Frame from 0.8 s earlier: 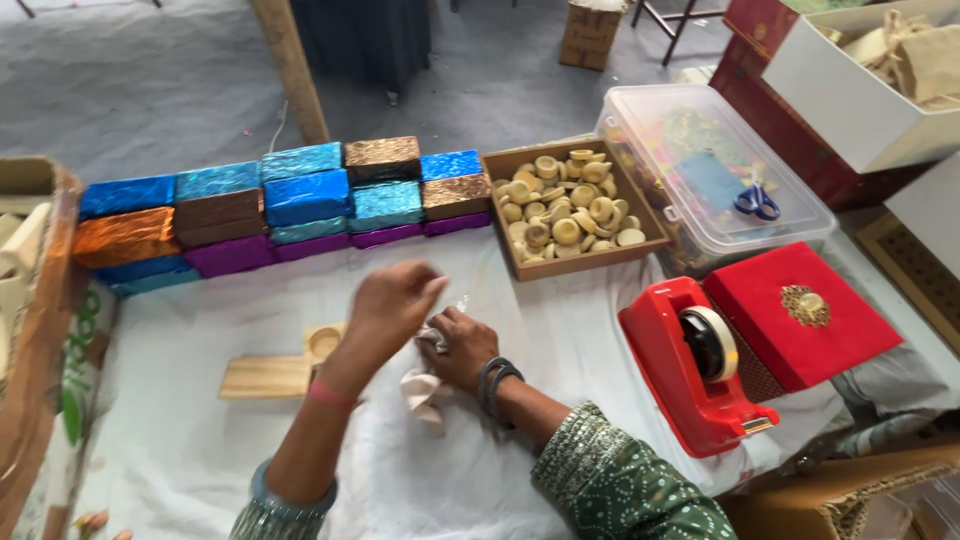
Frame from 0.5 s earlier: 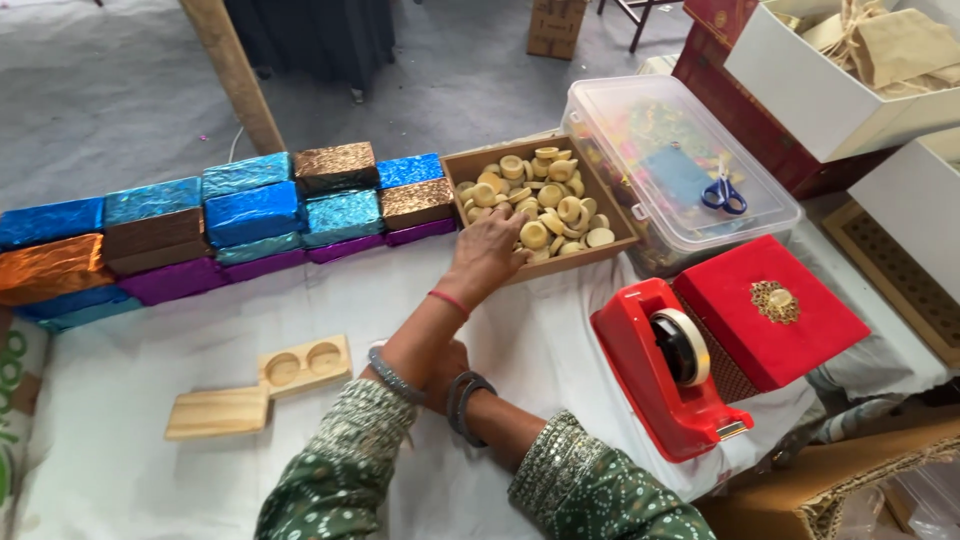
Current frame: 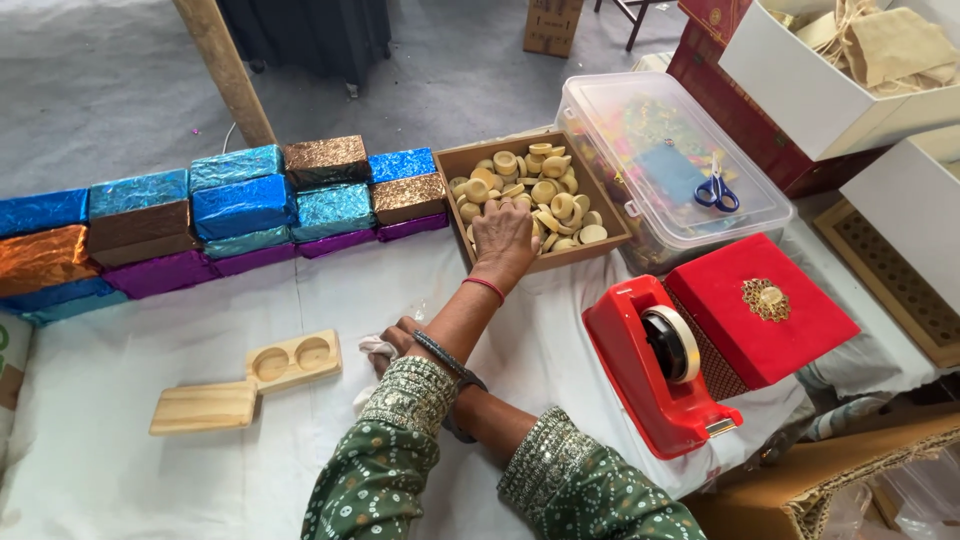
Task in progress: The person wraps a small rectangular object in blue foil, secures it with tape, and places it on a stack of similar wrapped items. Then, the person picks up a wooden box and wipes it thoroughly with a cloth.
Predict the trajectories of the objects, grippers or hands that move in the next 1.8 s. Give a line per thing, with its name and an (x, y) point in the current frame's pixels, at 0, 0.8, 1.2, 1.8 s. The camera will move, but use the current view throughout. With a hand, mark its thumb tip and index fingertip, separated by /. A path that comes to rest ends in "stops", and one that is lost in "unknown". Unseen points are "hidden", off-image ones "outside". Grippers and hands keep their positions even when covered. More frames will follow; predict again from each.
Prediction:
white wiping cloth: (375, 364) (355, 395) (354, 401) (360, 417)
left hand: (534, 239)/(518, 216) (350, 394)/(332, 362) (341, 393)/(332, 352) (324, 381)/(348, 350)
right hand: (373, 358)/(378, 350) (359, 382)/(344, 365) (356, 389)/(343, 368) (356, 399)/(343, 375)

